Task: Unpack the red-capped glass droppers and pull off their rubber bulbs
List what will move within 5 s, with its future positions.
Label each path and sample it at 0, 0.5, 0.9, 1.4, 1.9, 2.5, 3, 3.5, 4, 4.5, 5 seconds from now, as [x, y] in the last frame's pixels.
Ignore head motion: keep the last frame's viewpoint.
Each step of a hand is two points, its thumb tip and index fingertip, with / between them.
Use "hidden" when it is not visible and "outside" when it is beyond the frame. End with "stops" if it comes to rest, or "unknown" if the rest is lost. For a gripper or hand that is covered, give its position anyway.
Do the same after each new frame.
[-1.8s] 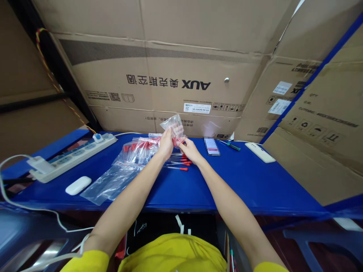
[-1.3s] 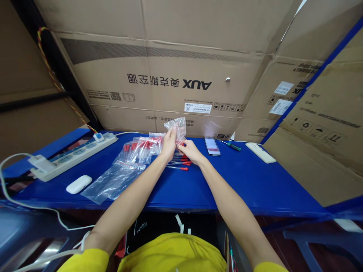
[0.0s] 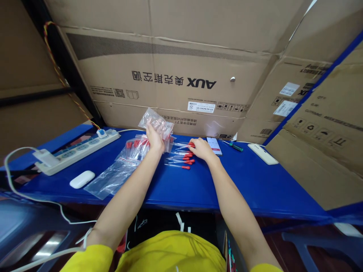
clear zip bag: [157, 126] [159, 126] [164, 127] [172, 131] [180, 132] [182, 139] [183, 143] [182, 146] [180, 146] stops
left hand: [147, 122]/[149, 117] [151, 123]/[153, 118] [156, 125]/[158, 122] [170, 126]/[169, 122] [172, 130]/[166, 124] [185, 132]/[185, 133] [185, 132]/[185, 133] [185, 131]/[185, 134] [186, 132]/[184, 135] [182, 128]/[180, 131] [184, 130]/[181, 133]
right hand: [190, 147]/[189, 147] [189, 147]/[185, 146] [188, 146]/[184, 145] [188, 135]/[186, 136] [193, 131]/[193, 131] [187, 134]/[188, 134] [185, 135]/[185, 135] [186, 135]/[186, 137] [187, 135]/[187, 138] [190, 132]/[190, 135] [188, 133]/[189, 137]

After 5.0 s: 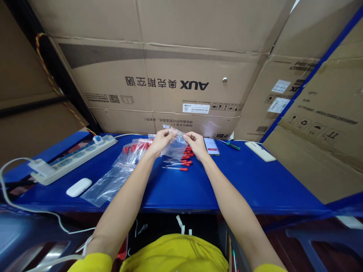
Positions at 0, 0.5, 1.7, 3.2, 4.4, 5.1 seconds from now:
clear zip bag: [175, 146] [174, 150] [166, 162] [114, 181] stops
clear zip bag: hidden hidden hidden [136, 152] [175, 129] [180, 144]
left hand: [179, 132]/[177, 136] [179, 134]/[178, 137] [177, 142]/[171, 149] [149, 140]/[143, 137] [184, 134]/[182, 133] [180, 141]/[183, 141]
right hand: [183, 135]/[185, 139] [181, 137]/[186, 146] [171, 145]/[176, 153] [169, 144]/[169, 157] [186, 133]/[183, 135] [181, 138]/[186, 139]

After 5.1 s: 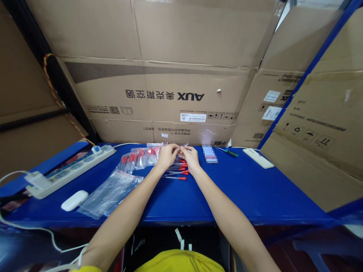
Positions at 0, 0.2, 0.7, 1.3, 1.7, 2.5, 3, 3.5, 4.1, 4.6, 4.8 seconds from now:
clear zip bag: [178, 153] [179, 153] [179, 151] [176, 153] [177, 151] [178, 149] [179, 137] [168, 138] [171, 137] [173, 139] [177, 138]
bunch of red-capped glass droppers: [178, 145] [179, 147] [180, 151] [178, 150] [177, 149] [178, 150] [180, 139] [171, 143] [174, 144] [176, 145] [178, 144]
left hand: [178, 150]/[182, 150] [179, 149]/[182, 150] [177, 147]/[179, 149] [178, 148]/[176, 153] [175, 144]/[173, 151] [178, 144]/[177, 147] [170, 139]/[173, 144] unknown
right hand: [180, 146]/[184, 148] [180, 147]/[183, 149] [181, 146]/[182, 149] [179, 149]/[182, 154] [183, 145]/[184, 149] [180, 150]/[178, 146] [179, 146]/[182, 140] [172, 148]/[176, 145] [172, 151]/[175, 152] [176, 149]/[177, 150] [177, 147]/[179, 148]

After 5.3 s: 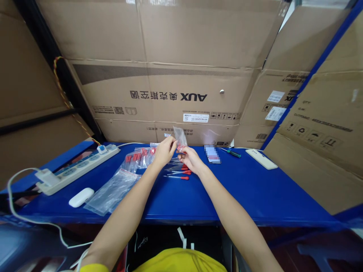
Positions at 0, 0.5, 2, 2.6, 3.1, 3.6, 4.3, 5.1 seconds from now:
clear zip bag: [179, 138] [178, 140] [166, 137] [176, 142] [181, 145] [176, 151] [176, 156] [176, 160]
bunch of red-capped glass droppers: [180, 144] [180, 145] [180, 159] [182, 158] [182, 158] hidden hidden hidden
left hand: [177, 142]/[176, 147] [178, 143]/[179, 147] [161, 134]/[163, 139] [167, 139]/[168, 143] [180, 145]/[177, 141] [174, 138]/[173, 141] [181, 143]/[179, 146] [183, 144]/[181, 148]
right hand: [180, 149]/[179, 148] [179, 147]/[179, 148] [182, 166]/[182, 163] [186, 145]/[184, 145] [192, 140]/[192, 139] [188, 143]/[189, 139] [181, 149]/[185, 152] [180, 147]/[184, 151]

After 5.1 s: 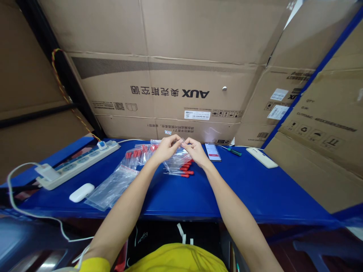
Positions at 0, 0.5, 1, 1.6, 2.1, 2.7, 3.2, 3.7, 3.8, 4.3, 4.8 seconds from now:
clear zip bag: [176, 157] [173, 154] [164, 162] [122, 195] [118, 192] [118, 186] stops
clear zip bag: [129, 159] [129, 159] [129, 159] [129, 159] [129, 159] [129, 159] [130, 155] [129, 154] [131, 150] [172, 146] [182, 148]
bunch of red-capped glass droppers: [129, 158] [129, 158] [129, 158] [129, 158] [129, 158] [129, 158] [131, 154] [131, 152] [133, 146] [176, 144] [183, 149]
left hand: [184, 141]/[181, 146] [179, 138]/[176, 143] [174, 140]/[167, 147] [130, 171]/[126, 172] [136, 189]/[129, 176] [130, 162]/[122, 156] [130, 150]/[127, 150] [131, 143]/[131, 143] [129, 136]/[129, 135] [182, 135]/[178, 136] [188, 140]/[185, 143]
right hand: [181, 144]/[185, 148] [181, 144]/[184, 150] [179, 144]/[180, 156] [170, 152]/[170, 158] [172, 151]/[170, 158] [173, 150]/[171, 157] [174, 150]/[173, 157] [175, 150]/[174, 158] [175, 150]/[175, 157] [183, 140]/[183, 144] [185, 142]/[187, 146]

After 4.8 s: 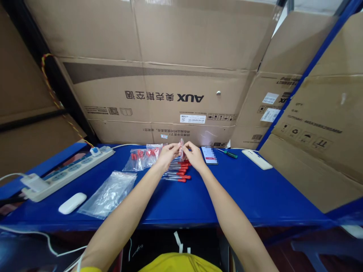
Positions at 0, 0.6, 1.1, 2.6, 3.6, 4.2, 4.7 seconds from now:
clear zip bag: [179, 153] [180, 154] [180, 153] [179, 138] [175, 139] [177, 141] [157, 137]
bunch of red-capped glass droppers: [180, 153] hidden hidden [180, 141] [176, 146] [181, 151] [180, 150]
left hand: [184, 144]/[182, 148] [181, 147]/[182, 150] [180, 146]/[181, 149] [173, 141]/[180, 147] [175, 141]/[175, 139] [178, 144]/[175, 141] [154, 136]/[155, 139]
right hand: [181, 146]/[183, 150] [183, 148]/[185, 153] [182, 148]/[184, 152] [186, 142]/[185, 138] [177, 152]/[178, 151] [178, 150]/[180, 153] [181, 158]/[183, 159]

